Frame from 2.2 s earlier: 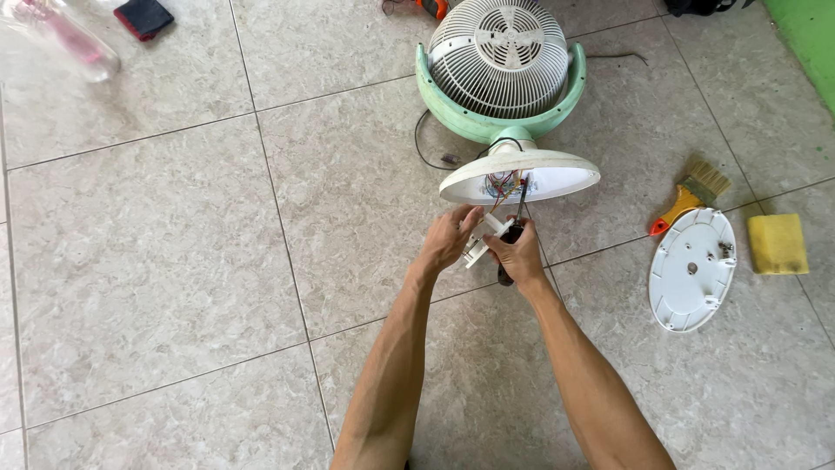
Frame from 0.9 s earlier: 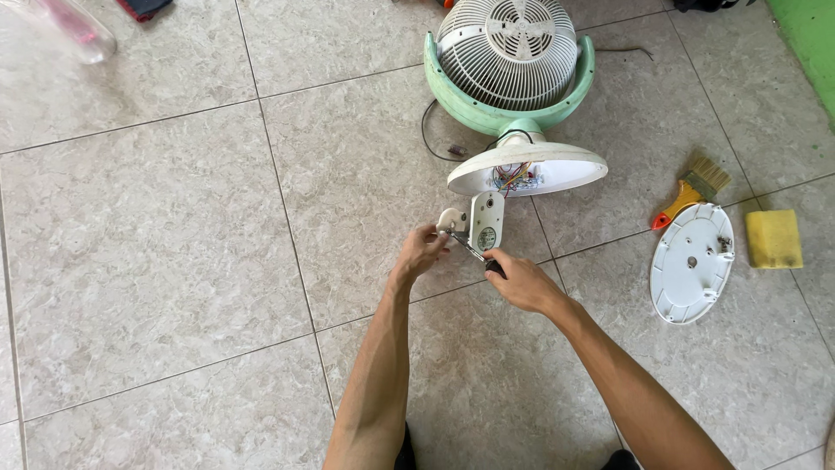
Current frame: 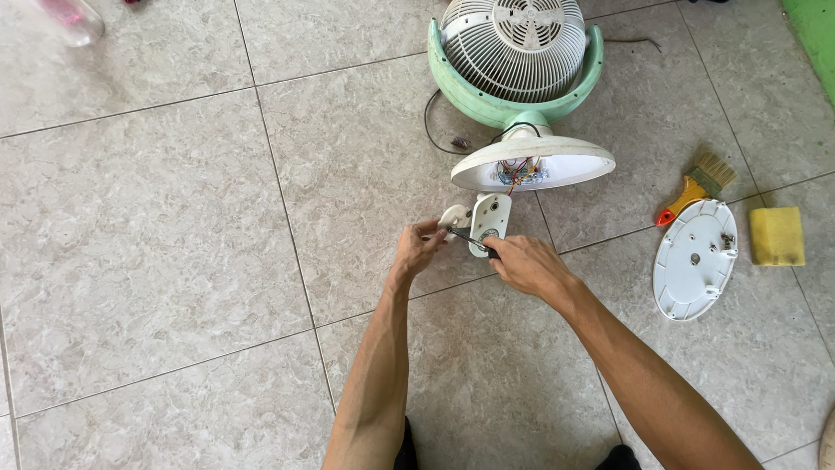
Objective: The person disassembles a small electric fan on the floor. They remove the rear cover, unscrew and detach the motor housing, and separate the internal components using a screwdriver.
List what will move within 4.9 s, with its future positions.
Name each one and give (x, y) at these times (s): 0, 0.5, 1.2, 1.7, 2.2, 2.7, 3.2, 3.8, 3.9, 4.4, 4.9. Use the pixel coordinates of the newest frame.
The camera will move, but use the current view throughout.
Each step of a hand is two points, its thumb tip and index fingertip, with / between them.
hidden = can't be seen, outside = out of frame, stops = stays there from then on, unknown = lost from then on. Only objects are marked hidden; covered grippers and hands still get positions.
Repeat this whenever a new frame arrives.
black-handled screwdriver: (492, 252) (492, 262) (489, 253) (488, 240) (502, 252) (508, 248) (521, 245) (522, 248) (521, 249) (525, 243) (525, 242)
small round white plastic disc: (455, 221) (458, 223) (461, 215) (456, 202) (464, 203) (472, 203) (478, 202) stops
left hand: (444, 231)/(443, 221) (444, 235)/(445, 220) (446, 219)/(446, 213) (439, 214)/(442, 211) (447, 212)/(451, 211) (456, 211)/(459, 212) (463, 211)/(464, 216) stops
right hand: (492, 263)/(489, 252) (487, 273)/(488, 258) (483, 256)/(485, 259) (493, 247)/(485, 227) (501, 248)/(487, 247) (510, 244)/(517, 269) (519, 253)/(534, 247) (513, 256)/(530, 248) (518, 251)/(526, 272) (514, 251)/(533, 241) (521, 252)/(538, 241)

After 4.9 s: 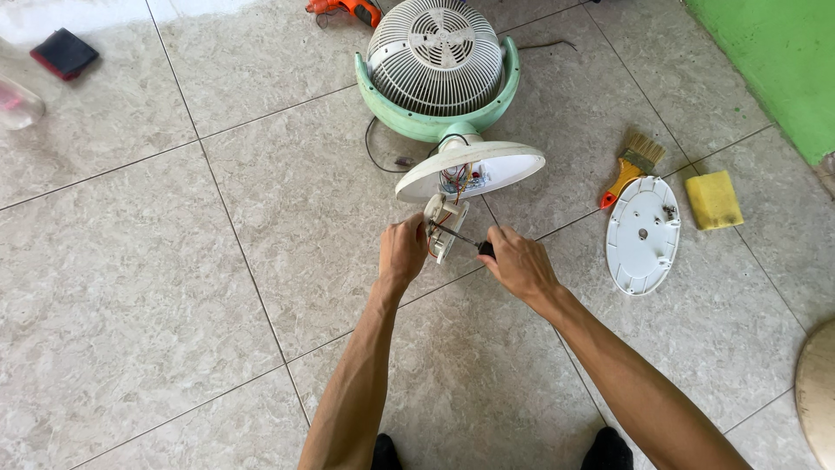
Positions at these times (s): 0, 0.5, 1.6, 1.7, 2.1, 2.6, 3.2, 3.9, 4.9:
black-handled screwdriver: (483, 248) (482, 248) (487, 251) (488, 254) (486, 250) (484, 250) (493, 255) (499, 253) (506, 252)
white plastic housing with small motor: (447, 230) (448, 229) (447, 231) (447, 232) (448, 232) (447, 233) (454, 235) (460, 235) (465, 232)
small round white plastic disc: (433, 211) (433, 211) (438, 210) (439, 212) (437, 210) (436, 210) (445, 212) (453, 214) (459, 213)
left hand: (421, 221)/(424, 227) (422, 221)/(424, 225) (427, 221)/(430, 224) (426, 222)/(429, 227) (425, 218)/(428, 220) (425, 220)/(426, 224) (433, 223)/(437, 221) (442, 222)/(444, 227) (450, 220)/(450, 223)
right hand: (480, 258)/(494, 246) (475, 256)/(490, 253) (483, 262)/(496, 255) (483, 262)/(495, 254) (481, 258)/(495, 273) (478, 253)/(492, 258) (486, 261)/(497, 265) (491, 266)/(510, 248) (498, 266)/(518, 251)

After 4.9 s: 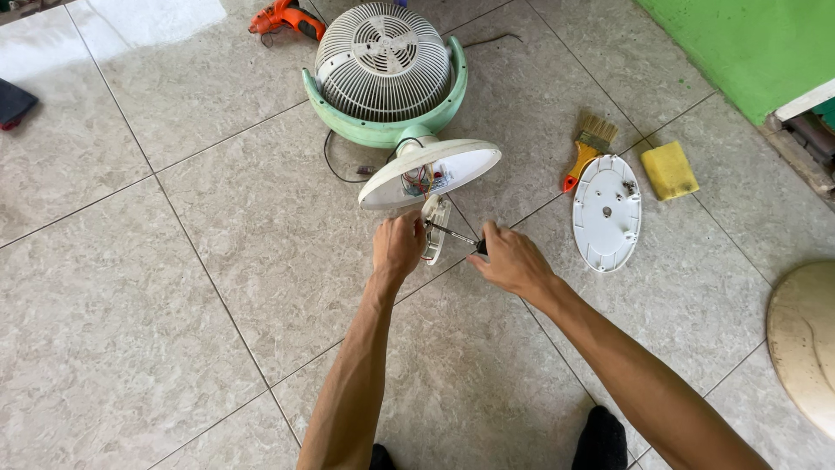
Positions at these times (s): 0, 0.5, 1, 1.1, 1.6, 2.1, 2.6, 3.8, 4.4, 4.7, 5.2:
black-handled screwdriver: (479, 245) (475, 243) (474, 238) (475, 240) (474, 241) (474, 240) (467, 241) (433, 230) (467, 227) (464, 224) (456, 214)
white plastic housing with small motor: (436, 231) (432, 228) (429, 228) (429, 228) (427, 229) (428, 231) (424, 229) (419, 237) (459, 235) (455, 228) (444, 213)
small round white plastic disc: (428, 213) (422, 209) (418, 207) (419, 207) (416, 208) (416, 210) (415, 210) (399, 229) (387, 250) (380, 252) (367, 257)
left hand: (419, 221)/(420, 224) (413, 220)/(416, 218) (410, 219)/(411, 221) (410, 219)/(411, 221) (408, 220)/(411, 219) (406, 223)/(409, 213) (403, 221)/(406, 213) (386, 234)/(388, 228) (372, 255)/(377, 251) (373, 246)/(364, 240) (408, 229)/(391, 226)
right hand: (473, 261)/(491, 243) (470, 256)/(485, 242) (474, 250)/(486, 242) (473, 248)/(484, 242) (474, 253)/(488, 244) (479, 248)/(488, 239) (472, 253)/(480, 236) (402, 242)/(419, 233) (450, 252)/(475, 218) (445, 247)/(472, 213) (434, 235)/(462, 198)

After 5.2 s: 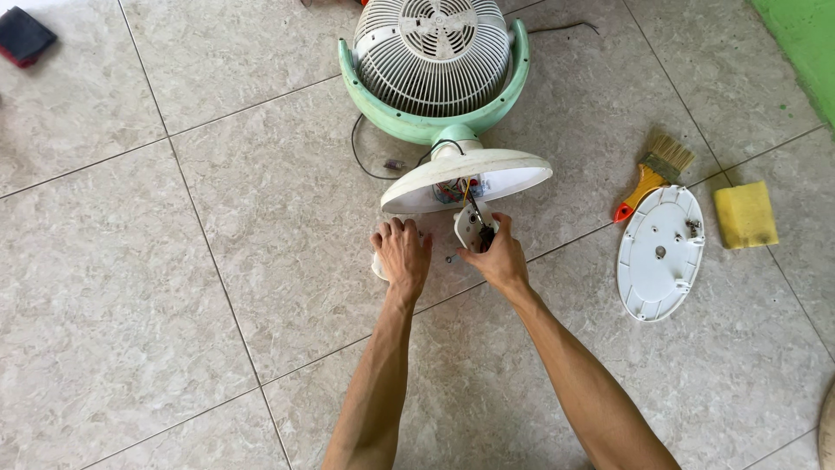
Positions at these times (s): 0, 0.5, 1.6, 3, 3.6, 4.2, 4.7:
black-handled screwdriver: (485, 231) (486, 229) (540, 250) (394, 270) (365, 248) (328, 254) (191, 321)
white plastic housing with small motor: (472, 228) (474, 224) (478, 257) stops
small round white plastic disc: (384, 264) (384, 264) (384, 264) (373, 266) (345, 257) (305, 265) (180, 325)
left hand: (430, 238)/(413, 232) (427, 237)/(420, 235) (433, 243)/(430, 244) (351, 267)/(349, 267) (312, 269)/(310, 269) (291, 267)/(290, 269) (149, 326)/(152, 328)
right hand: (458, 251)/(495, 214) (465, 249)/(492, 217) (521, 249)/(519, 251) (384, 289)/(399, 262) (355, 260)/(368, 239) (309, 272)/(316, 265) (199, 330)/(190, 317)

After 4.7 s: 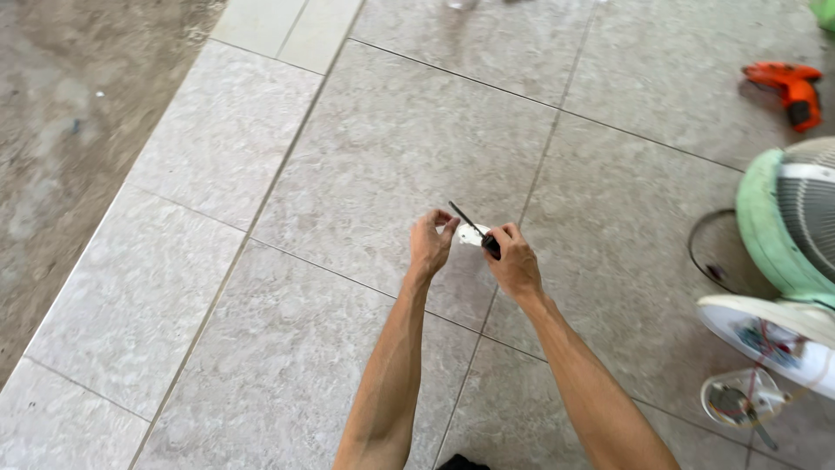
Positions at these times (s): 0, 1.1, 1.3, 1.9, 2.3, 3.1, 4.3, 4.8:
black-handled screwdriver: (487, 240) (494, 244) (512, 252) (615, 284) (772, 348) (807, 429) (750, 406) (722, 410)
white plastic housing with small motor: (741, 398) (741, 398) (741, 398) (741, 398) (741, 398) (753, 393) (703, 384) (681, 379)
small round white plastic disc: (472, 235) (458, 228) (456, 230) (448, 220) stops
left hand: (458, 219)/(451, 220) (438, 237)/(434, 215) (450, 241)/(450, 221) (547, 251)/(555, 238) (687, 301)/(698, 293) (715, 408)/(710, 360) (660, 349)/(658, 330) (685, 372)/(659, 334)
right hand: (485, 250)/(489, 237) (482, 251)/(490, 253) (499, 256)/(507, 257) (599, 291)/(607, 294) (752, 351)/(761, 349) (791, 432)/(797, 426) (739, 410)/(737, 403) (711, 413)/(701, 396)

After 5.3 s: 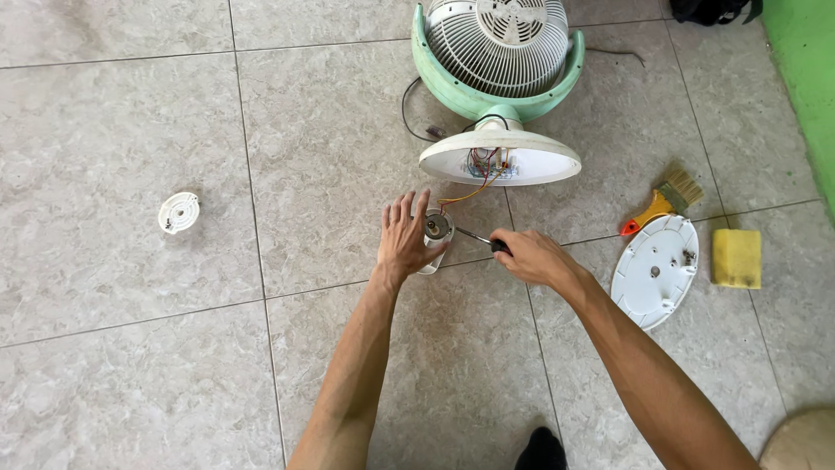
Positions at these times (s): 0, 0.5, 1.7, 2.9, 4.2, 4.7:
black-handled screwdriver: (496, 244) (486, 244) (480, 235) (475, 232) (471, 221) hidden
left hand: (445, 246)/(424, 190) (439, 254)/(410, 195) (440, 260)/(413, 193) (436, 260)/(414, 193) (433, 266)/(405, 227) (433, 263)/(404, 225)
right hand: (497, 253)/(495, 241) (490, 253)/(488, 244) (475, 233)/(495, 246) (480, 232)/(478, 230) (474, 229)/(470, 223) (458, 212)/(456, 211)

